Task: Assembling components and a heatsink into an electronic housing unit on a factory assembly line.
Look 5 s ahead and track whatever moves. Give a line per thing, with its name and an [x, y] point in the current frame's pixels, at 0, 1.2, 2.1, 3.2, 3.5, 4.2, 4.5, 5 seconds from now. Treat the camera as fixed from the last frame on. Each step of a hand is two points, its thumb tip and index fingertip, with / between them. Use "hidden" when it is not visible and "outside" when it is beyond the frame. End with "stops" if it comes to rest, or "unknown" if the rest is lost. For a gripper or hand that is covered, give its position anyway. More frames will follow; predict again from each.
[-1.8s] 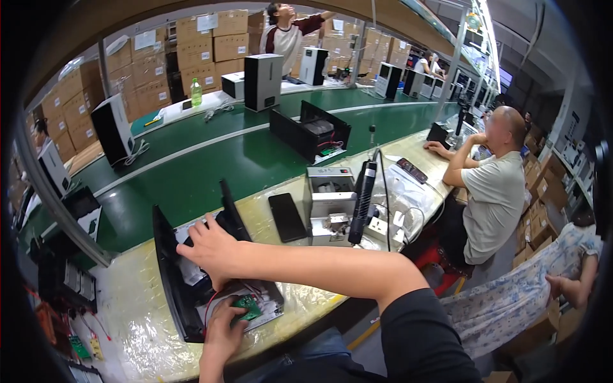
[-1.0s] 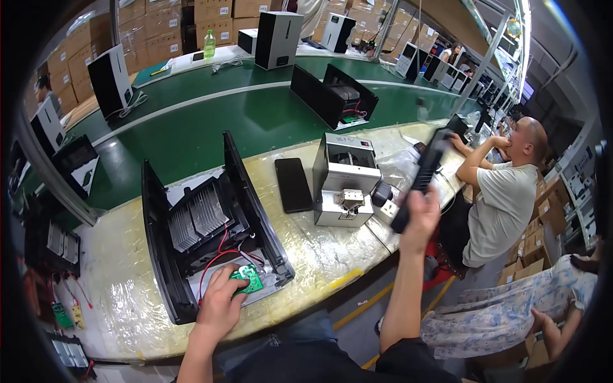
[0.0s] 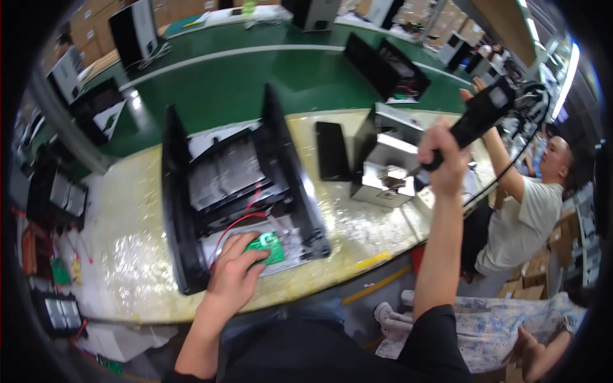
black electric screwdriver: [469, 124] [363, 188] [341, 180] [550, 260] [363, 202] [300, 148] [448, 216] [469, 142]
small green circuit board: [264, 250] [257, 249] [251, 249] stops
left hand: [261, 269]/[263, 255] [285, 259]/[289, 247] [255, 257]/[257, 246] [264, 277]/[256, 255] [274, 274]/[266, 251] [276, 275]/[268, 251] [263, 282]/[251, 255] [250, 285]/[245, 259]
right hand: [438, 128]/[436, 141] [279, 190]/[336, 124] [253, 192]/[265, 190] [549, 229]/[548, 215] [257, 211]/[283, 145] [228, 192]/[248, 134] [342, 198]/[319, 201] [428, 139]/[461, 101]

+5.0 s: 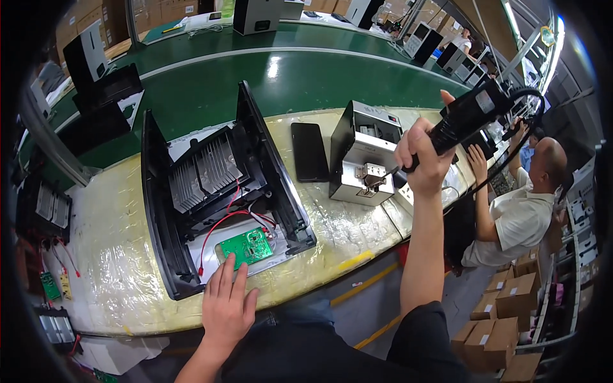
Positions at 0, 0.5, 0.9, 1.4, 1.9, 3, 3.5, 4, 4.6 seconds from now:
black electric screwdriver: [455, 124] [543, 217] [395, 233] [374, 197] [511, 190] [413, 213] stops
black and white U-shaped housing: [220, 199] [220, 199] [220, 199] [220, 199] [220, 199] [222, 200] [208, 207] [220, 152] [294, 52]
black module with finned heatsink: [205, 173] [205, 173] [205, 173] [205, 173] [205, 173] [227, 203] [213, 212] [222, 155] [294, 43]
small green circuit board: [246, 248] [246, 248] [246, 248] [246, 248] [246, 248] [246, 248] [246, 248] [242, 212] [298, 76]
black and white U-shaped housing: [103, 110] [103, 110] [103, 110] [103, 110] [103, 110] [103, 110] [103, 110] [103, 110] [135, 101]
left hand: [251, 294]/[243, 267] [271, 283]/[261, 258] [281, 280]/[270, 256] [277, 281]/[270, 258] [234, 263]/[236, 232] [247, 224]/[246, 137] [240, 232]/[243, 159] [199, 228]/[179, 183] [152, 96]/[144, 80]
right hand: [417, 125]/[443, 89] [538, 178]/[533, 165] [319, 251]/[386, 157] [270, 229]/[291, 170] [489, 165]/[494, 137] [308, 181]/[299, 149] [288, 182]/[281, 154] [267, 214]/[307, 170] [234, 200]/[230, 166]

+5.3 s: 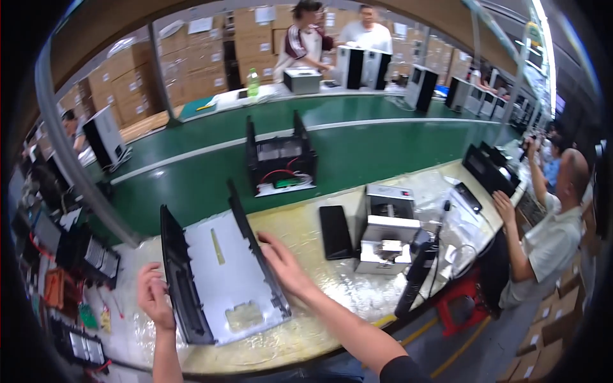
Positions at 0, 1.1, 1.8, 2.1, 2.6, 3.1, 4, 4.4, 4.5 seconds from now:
black and white U-shaped housing: [223, 273] [240, 282] [252, 279] [253, 280] [251, 276] [275, 268] [281, 271] [277, 270] [274, 271]
left hand: [151, 276]/[160, 275] [190, 238]/[198, 237] [190, 238]/[197, 237] [193, 235]/[201, 234] [191, 227]/[199, 226] [208, 225]/[216, 224] [218, 234]/[223, 235] [215, 231]/[221, 232] [213, 231]/[218, 231]
right hand: [262, 246]/[259, 234] [274, 224]/[268, 216] [282, 224]/[276, 218] [281, 225]/[275, 220] [278, 221]/[272, 217] [296, 216]/[289, 212] [302, 227]/[296, 222] [299, 225]/[294, 219] [297, 224]/[293, 219]

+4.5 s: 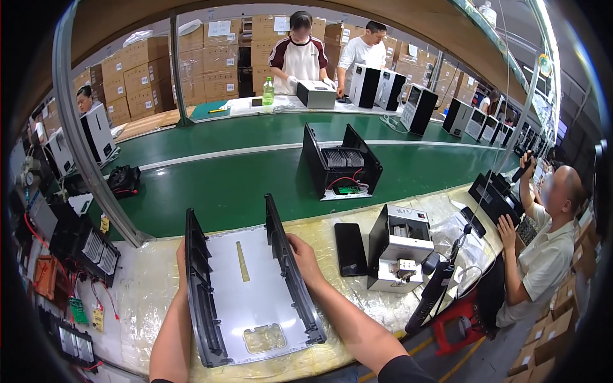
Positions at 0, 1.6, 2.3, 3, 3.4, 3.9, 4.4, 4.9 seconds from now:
black and white U-shaped housing: [248, 290] [264, 288] [258, 288] [254, 287] [253, 286] [256, 287] [259, 285] [277, 283]
left hand: [196, 239]/[201, 240] [210, 241]/[212, 237] [204, 240]/[208, 241] [204, 237]/[208, 239] [201, 238]/[206, 239] [204, 239]/[208, 242] [206, 237]/[211, 241] [216, 236]/[221, 230]
right hand: [282, 242]/[279, 236] [294, 243]/[290, 236] [290, 241]/[286, 235] [287, 240]/[283, 236] [285, 240]/[282, 235] [290, 240]/[284, 236] [291, 240]/[286, 235] [310, 235]/[303, 233]

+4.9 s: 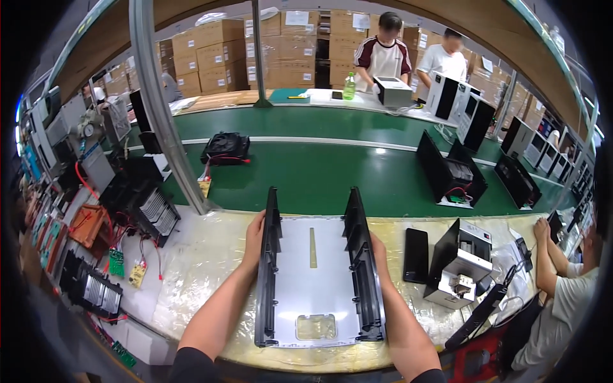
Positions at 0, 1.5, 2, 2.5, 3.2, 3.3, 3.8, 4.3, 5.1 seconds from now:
black electric screwdriver: [478, 314] [478, 314] [478, 314] [478, 314] [478, 314] [478, 314] [478, 314] [478, 314] [546, 283]
black and white U-shaped housing: [314, 276] [298, 283] [301, 277] stops
black module with finned heatsink: [226, 148] [243, 130] [276, 88] [316, 124] [291, 250] [292, 243] [294, 247] [293, 254] [293, 254]
small green circuit board: hidden hidden [291, 260] [299, 269] [311, 310] [317, 312] [313, 316] [314, 318] [303, 323]
left hand: [267, 217]/[274, 213] [225, 113]/[229, 121] [202, 91]/[233, 82] [314, 261]/[270, 240] [307, 319]/[310, 300] [310, 322]/[316, 302] [307, 330]/[312, 308] [314, 331]/[319, 312] [291, 338]/[297, 318]
right hand: [359, 237]/[353, 234] [359, 243]/[356, 235] [301, 154]/[340, 50] [353, 180]/[397, 64] [322, 272]/[290, 212] [317, 267]/[288, 210] [312, 267]/[288, 227] [512, 279]/[533, 258] [558, 268]/[547, 281]

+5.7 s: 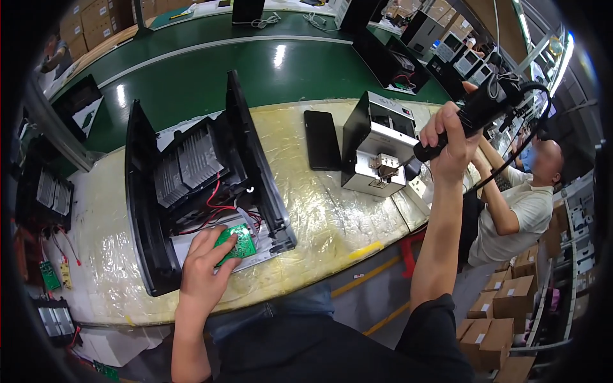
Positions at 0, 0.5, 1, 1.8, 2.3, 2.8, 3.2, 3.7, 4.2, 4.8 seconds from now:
black electric screwdriver: [465, 120] hidden [208, 187] [314, 115] [482, 127] [509, 191] [261, 207] [275, 128] [478, 234] [454, 107]
small green circuit board: [236, 244] [238, 242] [243, 240] [250, 238] stops
left hand: [237, 262]/[232, 239] [269, 248]/[265, 223] [279, 243]/[275, 219] [268, 250]/[268, 227] [259, 253]/[258, 231] [267, 274]/[252, 246] [277, 265]/[265, 238] [278, 269]/[267, 242] [261, 279]/[248, 249] [246, 282]/[235, 251]
right hand: [448, 109]/[464, 79] [537, 174]/[511, 191] [266, 144]/[333, 65] [253, 138]/[285, 92] [443, 109]/[464, 86] [512, 146]/[497, 147] [275, 164]/[314, 93] [230, 157]/[255, 99] [420, 141]/[394, 171] [417, 107]/[430, 77]

